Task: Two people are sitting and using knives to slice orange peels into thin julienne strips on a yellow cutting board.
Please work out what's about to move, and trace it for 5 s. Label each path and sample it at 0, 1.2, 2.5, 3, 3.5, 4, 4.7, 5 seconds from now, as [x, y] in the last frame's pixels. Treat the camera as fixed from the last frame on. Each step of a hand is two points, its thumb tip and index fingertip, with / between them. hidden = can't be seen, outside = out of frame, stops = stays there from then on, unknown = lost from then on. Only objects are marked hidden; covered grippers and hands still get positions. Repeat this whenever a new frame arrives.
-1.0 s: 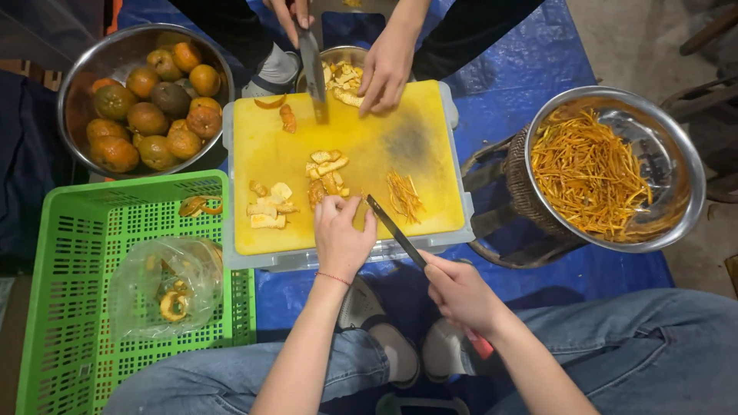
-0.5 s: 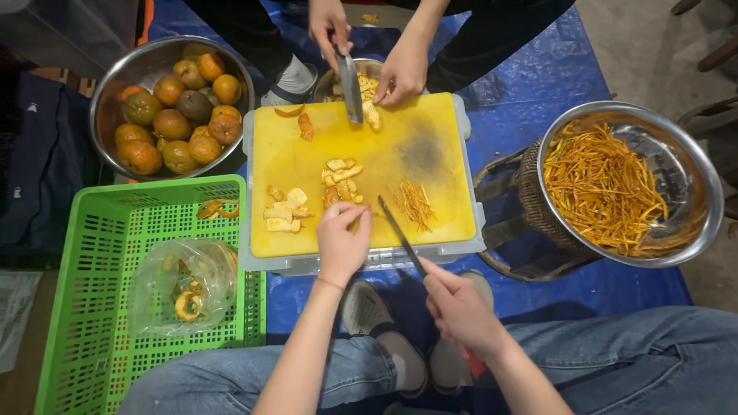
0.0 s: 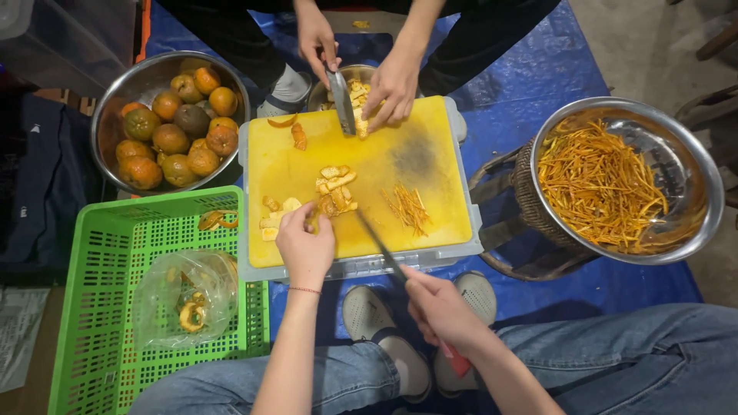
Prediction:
red-handled knife with narrow dark blade: [402, 279] [435, 273] [422, 269] [422, 265] [410, 248] [422, 267] [420, 266] [405, 245]
small piece of orange peel: [314, 217] [377, 215] stops
left hand: [320, 217]/[317, 202] [375, 219]/[381, 212] [389, 228]/[387, 231] stops
right hand: [411, 284]/[393, 260] [442, 287]/[433, 261] [429, 294]/[417, 263] [428, 289]/[419, 259] [416, 267]/[410, 242] [429, 290]/[419, 262] [428, 289]/[418, 260] [411, 260]/[402, 236]

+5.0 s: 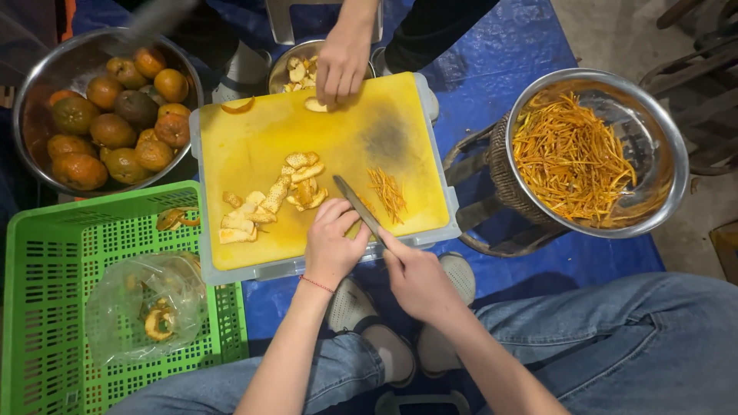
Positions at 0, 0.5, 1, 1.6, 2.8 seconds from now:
red-handled knife with narrow dark blade: [383, 236] [398, 257] [383, 237] [386, 244] [397, 227]
left hand: [366, 218]/[365, 216] [364, 217]/[363, 216] [362, 219]/[362, 218] [362, 216]/[364, 215] [373, 218]/[386, 199]
right hand: [390, 252]/[379, 227] [409, 282]/[401, 255] [392, 259]/[380, 231] [393, 262]/[384, 236] [404, 251]/[394, 223]

